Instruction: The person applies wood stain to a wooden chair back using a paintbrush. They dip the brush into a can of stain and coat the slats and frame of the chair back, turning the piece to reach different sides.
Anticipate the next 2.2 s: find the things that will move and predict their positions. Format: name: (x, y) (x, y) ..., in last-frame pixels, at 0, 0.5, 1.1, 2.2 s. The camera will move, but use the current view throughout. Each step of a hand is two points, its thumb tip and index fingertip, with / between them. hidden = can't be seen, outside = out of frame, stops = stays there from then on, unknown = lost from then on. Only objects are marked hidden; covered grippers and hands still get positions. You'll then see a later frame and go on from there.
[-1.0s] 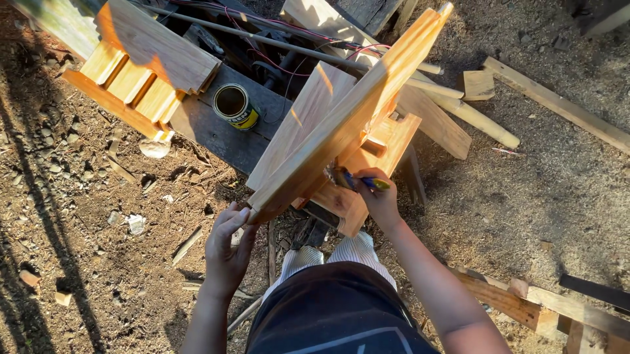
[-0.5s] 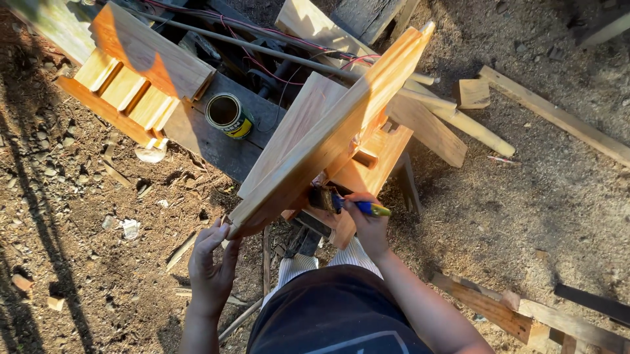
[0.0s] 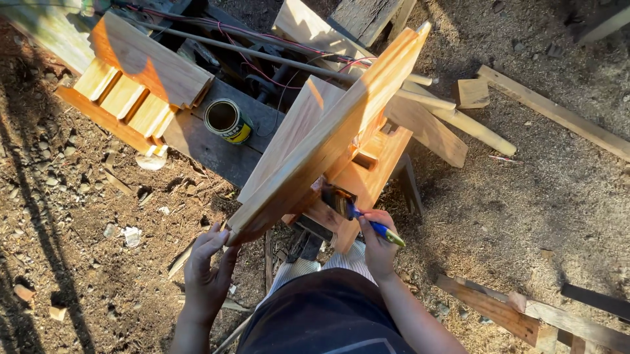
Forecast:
paintbrush with blue and yellow handle: (360, 217) (357, 217) (365, 216) (345, 212)
right hand: (359, 220)/(362, 217) (357, 224)/(361, 221) (362, 221)/(365, 217) (337, 219)/(340, 213)

